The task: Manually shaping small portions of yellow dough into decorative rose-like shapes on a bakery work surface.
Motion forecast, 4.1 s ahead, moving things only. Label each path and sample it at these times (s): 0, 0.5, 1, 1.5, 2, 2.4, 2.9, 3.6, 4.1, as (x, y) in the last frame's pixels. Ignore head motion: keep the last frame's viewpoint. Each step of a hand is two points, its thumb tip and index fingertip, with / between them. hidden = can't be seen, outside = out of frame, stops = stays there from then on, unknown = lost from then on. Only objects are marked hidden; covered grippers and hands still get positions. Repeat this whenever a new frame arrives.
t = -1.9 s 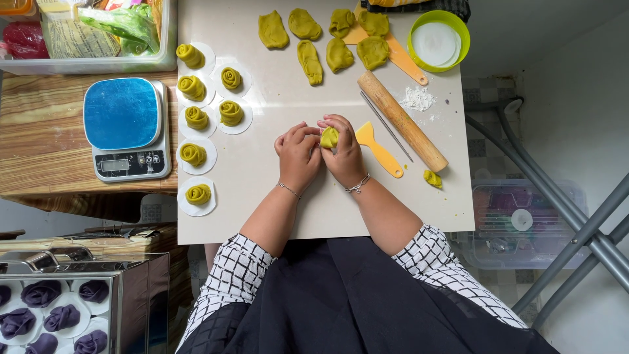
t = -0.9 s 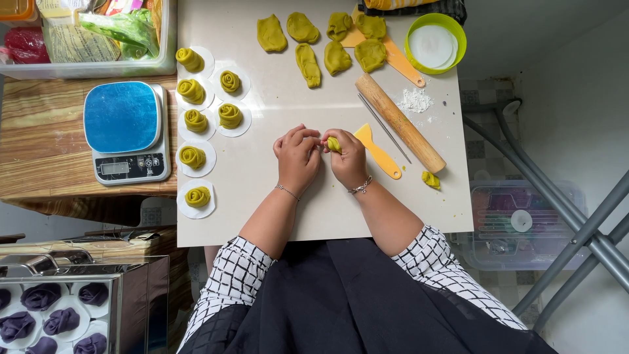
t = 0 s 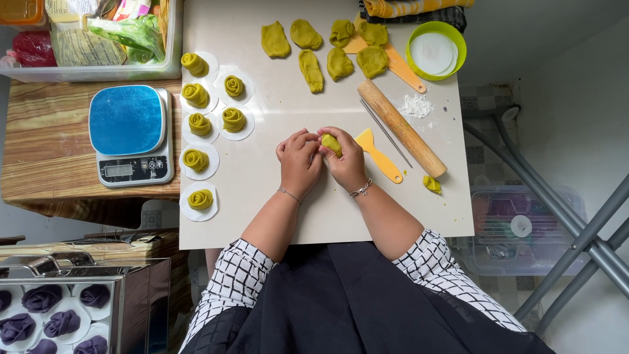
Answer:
right hand: (320, 146)/(323, 129) (332, 139)/(326, 137) (317, 149)/(335, 121) (328, 141)/(328, 145) (323, 142)/(339, 120) (327, 143)/(329, 133) (333, 138)/(328, 130) (328, 144)/(330, 120) (337, 136)/(334, 123)

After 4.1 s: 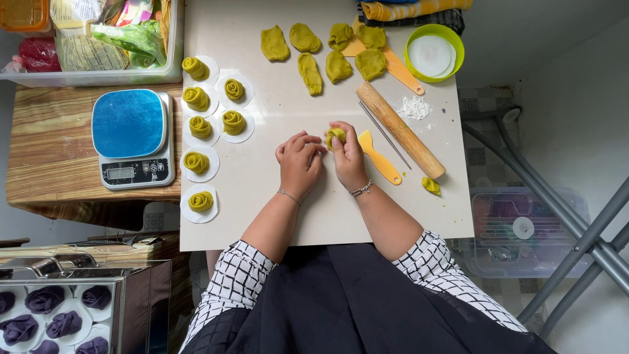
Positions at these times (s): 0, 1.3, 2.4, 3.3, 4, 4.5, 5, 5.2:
right hand: (336, 137)/(333, 125) (342, 132)/(340, 127) (335, 139)/(330, 130) (321, 146)/(334, 120) (340, 135)/(338, 129) (321, 143)/(335, 120) (335, 138)/(331, 130) (339, 133)/(335, 126)

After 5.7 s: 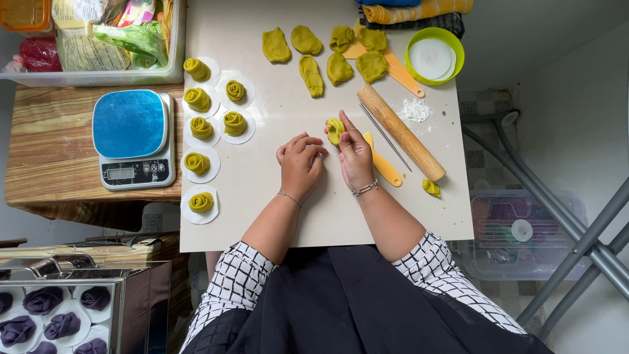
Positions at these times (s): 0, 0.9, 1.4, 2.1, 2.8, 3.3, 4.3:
small lump of yellow dough: (334, 131) (335, 142) (333, 135) (329, 139) (332, 139) (330, 142) (341, 142)
right hand: (343, 135)/(341, 114) (324, 146)/(337, 123) (333, 136)/(340, 115) (333, 139)/(330, 126) (328, 137)/(331, 125) (329, 141)/(324, 131) (328, 141)/(335, 134)

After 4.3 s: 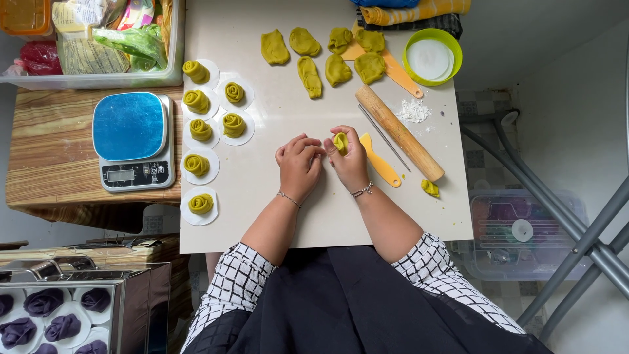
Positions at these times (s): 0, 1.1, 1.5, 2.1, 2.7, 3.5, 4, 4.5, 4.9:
right hand: (327, 142)/(334, 135) (335, 138)/(328, 120) (334, 141)/(328, 135) (316, 152)/(331, 122) (333, 141)/(325, 140) (329, 139)/(331, 128) (332, 143)/(323, 143) (317, 152)/(339, 121) (331, 146)/(329, 125)

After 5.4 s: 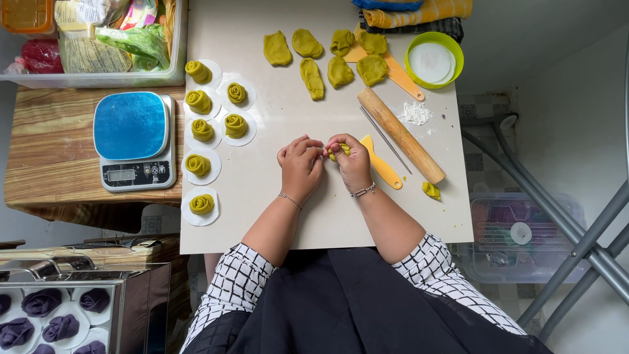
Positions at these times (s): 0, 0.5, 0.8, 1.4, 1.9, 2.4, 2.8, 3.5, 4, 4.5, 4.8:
small lump of yellow dough: (340, 150) (341, 149) (350, 146) (345, 161) (337, 152) (330, 144) (342, 143) (341, 161) (348, 161) (336, 142) (342, 147)
right hand: (333, 142)/(330, 144) (316, 152)/(333, 138) (342, 135)/(340, 130) (346, 132)/(339, 152) (347, 132)/(347, 162) (324, 145)/(333, 126) (334, 138)/(335, 127) (339, 134)/(335, 154) (345, 135)/(345, 156) (332, 143)/(330, 126) (323, 146)/(328, 135)

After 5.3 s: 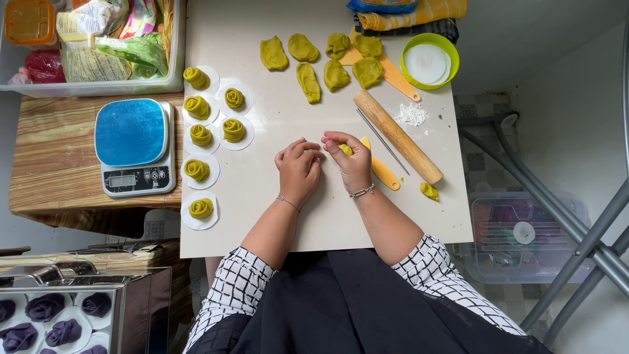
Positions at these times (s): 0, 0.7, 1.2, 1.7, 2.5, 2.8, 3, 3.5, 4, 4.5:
small lump of yellow dough: (346, 149) (346, 162) (334, 146) (337, 157) (334, 152) (339, 146) (343, 144) (337, 155) (340, 152) (344, 149)
right hand: (326, 139)/(327, 134) (346, 133)/(343, 160) (340, 135)/(329, 126) (342, 134)/(329, 148) (316, 159)/(336, 139) (325, 143)/(329, 135) (338, 135)/(333, 134) (334, 143)/(328, 144) (335, 135)/(333, 161) (327, 142)/(333, 149)

